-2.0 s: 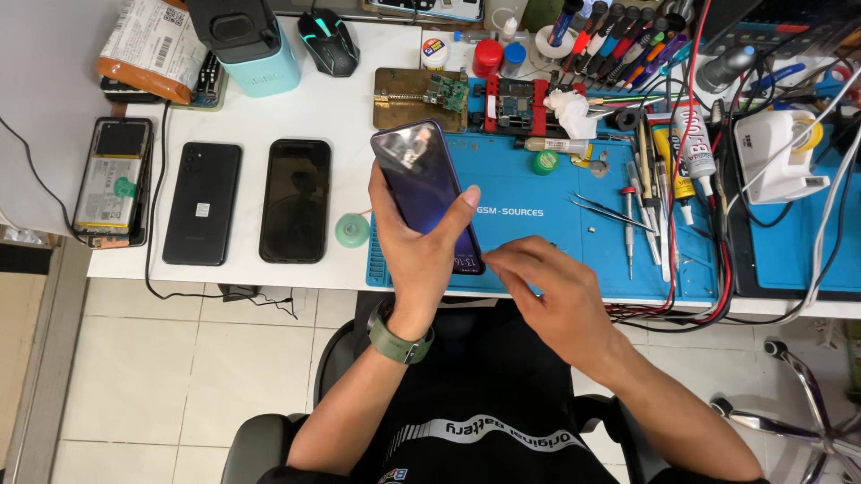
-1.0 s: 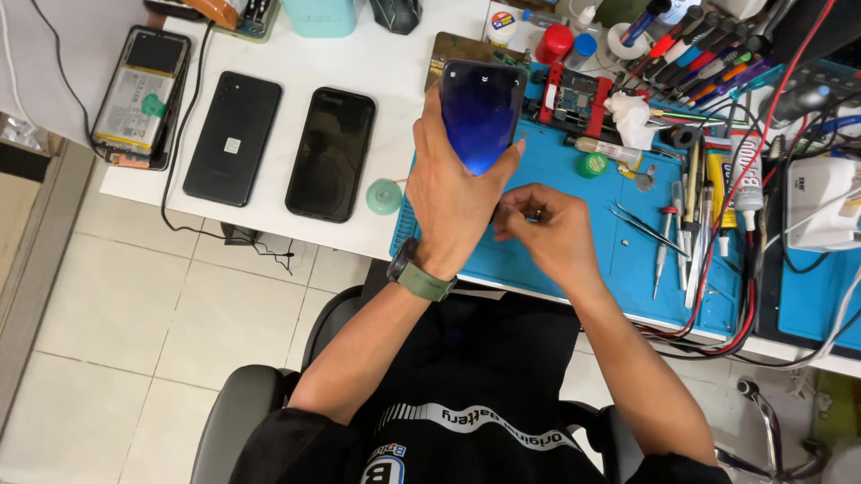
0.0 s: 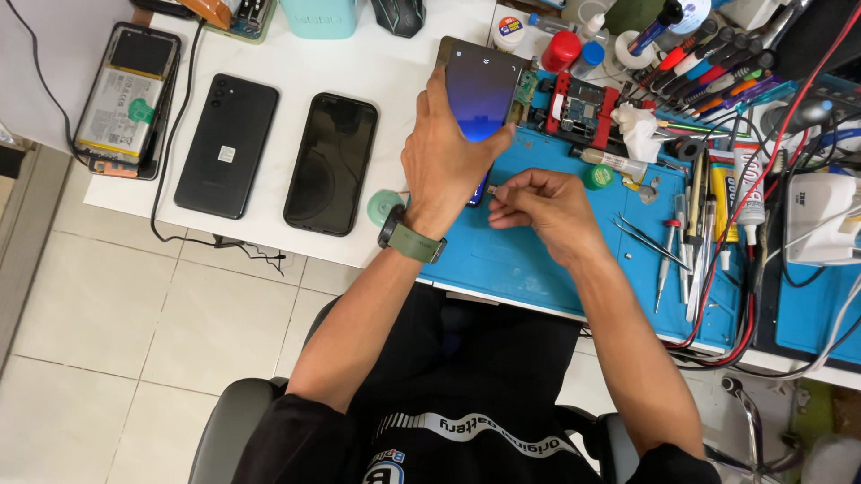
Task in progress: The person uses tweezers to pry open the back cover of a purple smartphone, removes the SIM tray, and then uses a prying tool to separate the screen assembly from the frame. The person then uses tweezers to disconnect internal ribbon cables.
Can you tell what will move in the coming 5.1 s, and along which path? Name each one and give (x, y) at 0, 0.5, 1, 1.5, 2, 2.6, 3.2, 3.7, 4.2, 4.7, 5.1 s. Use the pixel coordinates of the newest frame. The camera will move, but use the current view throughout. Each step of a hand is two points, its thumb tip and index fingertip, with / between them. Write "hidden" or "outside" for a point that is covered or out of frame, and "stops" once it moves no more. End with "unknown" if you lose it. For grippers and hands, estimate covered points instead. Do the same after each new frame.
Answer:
purple smartphone: (478, 121) (460, 119) (508, 162) (538, 232) (549, 323) (548, 372) (550, 385) (506, 202) (537, 217) (573, 247) (573, 280)
left hand: (508, 126)/(442, 67) (502, 112)/(455, 61) (555, 171)/(489, 88) (578, 255)/(515, 158) (570, 370)/(548, 265) (570, 423)/(593, 314) (537, 427)/(618, 323) (553, 191)/(466, 143) (598, 252)/(518, 133) (618, 285)/(560, 166) (596, 332)/(553, 201)
right hand: (496, 189)/(498, 195) (515, 187)/(510, 194) (517, 246)/(502, 232) (554, 282)/(550, 274) (598, 345)/(593, 312) (593, 420)/(585, 354) (596, 395)/(570, 345) (553, 286)/(569, 254) (531, 322)/(527, 294) (565, 323)/(564, 322) (610, 297)/(604, 262)

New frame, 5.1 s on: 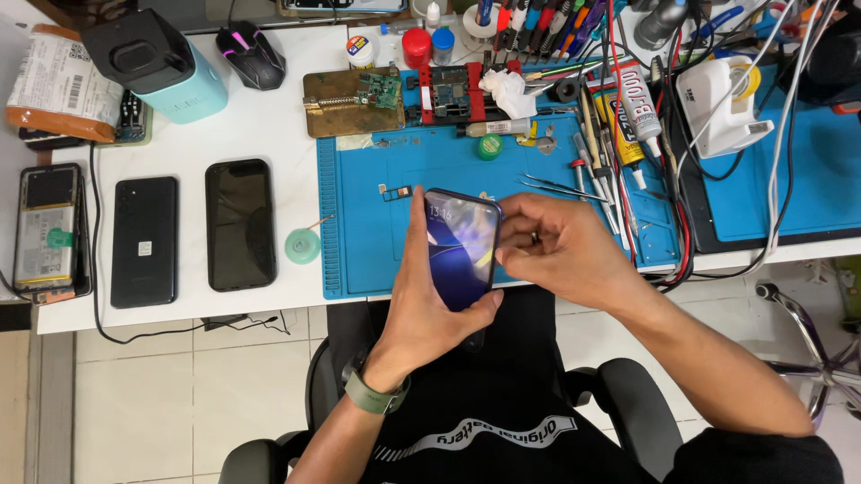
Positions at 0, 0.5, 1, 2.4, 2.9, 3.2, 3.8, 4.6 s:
purple smartphone: (461, 255) (438, 300) (444, 324) (422, 219) (430, 229) (439, 242) (440, 229) (441, 240)
left hand: (499, 296)/(416, 192) (463, 345)/(406, 236) (448, 386)/(442, 259) (468, 279)/(367, 185) (471, 289)/(379, 187) (470, 297)/(386, 188) (465, 305)/(396, 175) (420, 220)/(429, 204)
right hand: (503, 259)/(483, 229) (486, 283)/(460, 263) (506, 321)/(476, 301) (488, 300)/(474, 258) (489, 305)/(483, 264) (469, 301)/(472, 267) (488, 336)/(480, 268) (457, 226)/(445, 236)

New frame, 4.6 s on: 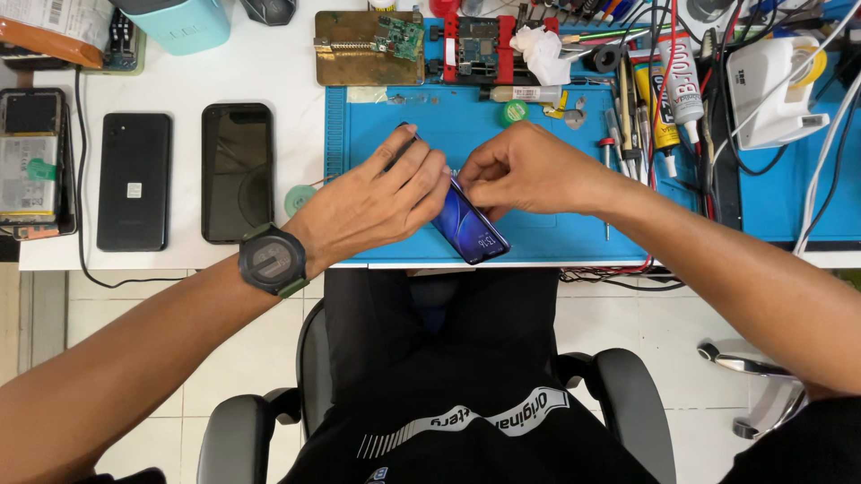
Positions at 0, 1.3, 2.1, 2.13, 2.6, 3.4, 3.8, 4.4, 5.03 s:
purple smartphone: (455, 208) (442, 201) (465, 189) (473, 191) (488, 250) (512, 289) (514, 305) (496, 288) (488, 274)
left hand: (434, 184)/(445, 168) (428, 195)/(445, 176) (469, 267)/(438, 158) (482, 279)/(450, 166) (528, 343)/(487, 221) (521, 393)/(473, 228) (522, 408)/(519, 270) (543, 381)/(484, 237) (534, 383)/(453, 239)
right hand: (473, 196)/(458, 205) (490, 223)/(469, 220) (535, 309)/(532, 172) (527, 322)/(528, 186) (512, 384)/(522, 250) (543, 412)/(556, 282) (536, 436)/(563, 310) (529, 444)/(553, 307) (520, 357)/(517, 338)

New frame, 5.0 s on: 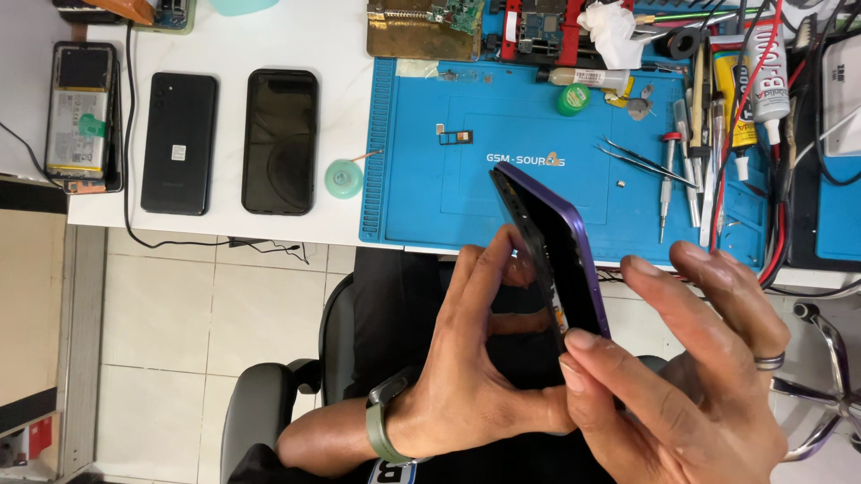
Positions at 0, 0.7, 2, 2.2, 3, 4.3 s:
purple smartphone: (549, 269) (568, 287) (559, 291) (558, 290) (555, 286) (554, 281)
left hand: (590, 391)/(512, 228) (609, 403)/(518, 234) (607, 399)/(504, 232) (601, 394)/(502, 231) stops
right hand: (578, 362)/(577, 342) (610, 356)/(665, 307) (602, 360)/(634, 283) (600, 359)/(630, 286) (596, 354)/(619, 284) (594, 357)/(611, 280)

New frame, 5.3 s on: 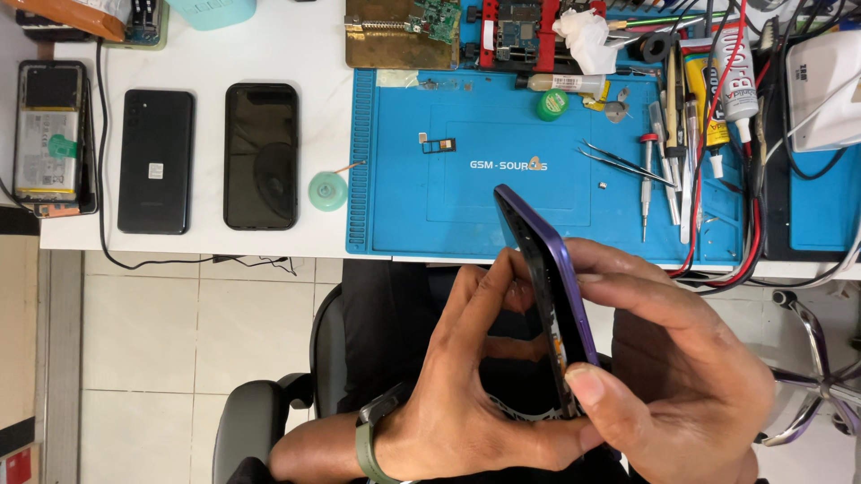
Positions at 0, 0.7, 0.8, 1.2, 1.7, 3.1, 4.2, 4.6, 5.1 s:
purple smartphone: (549, 296) (528, 228) (532, 227) (502, 224) (498, 222) (503, 243) stops
curved metal tweezers: (627, 165) (627, 165) (627, 165) (627, 165) (627, 165) (710, 243) (587, 306) (575, 282) (572, 281)
left hand: (605, 418)/(521, 247) (506, 262)/(517, 196) (511, 251)/(521, 191) (502, 236)/(523, 222) (498, 212)/(502, 214) (501, 284)/(504, 266) stops
right hand: (581, 376)/(596, 279) (525, 261)/(596, 178) (527, 254)/(600, 173) (542, 239)/(587, 185) (554, 249)/(584, 217) (680, 240)/(689, 256) (587, 334)/(592, 302) (570, 313)/(573, 277) (568, 313)/(572, 279)

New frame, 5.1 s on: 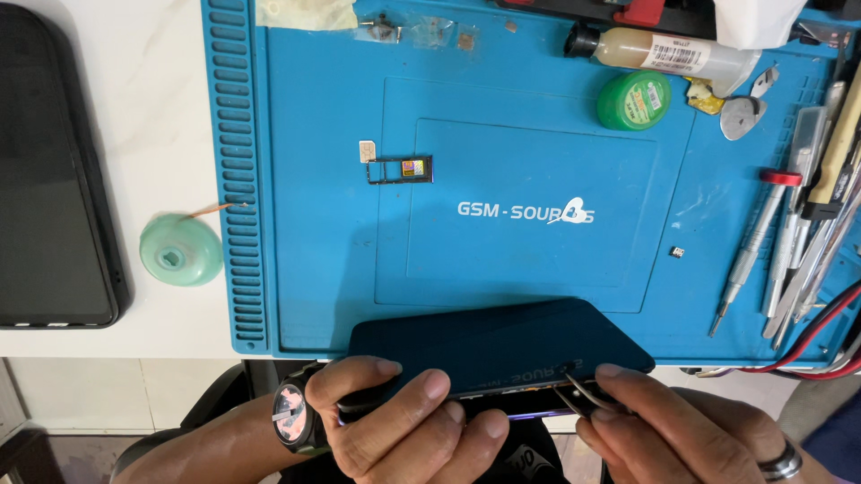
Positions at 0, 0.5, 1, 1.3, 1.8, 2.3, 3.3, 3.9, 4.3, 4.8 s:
left hand: (486, 444)/(500, 419) (489, 444)/(499, 417) (493, 448)/(501, 418) (498, 447)/(501, 415) (493, 446)/(502, 418) (496, 446)/(501, 417) (500, 456)/(501, 417) (496, 450)/(502, 415) (496, 442)/(502, 418) (493, 438)/(503, 414)

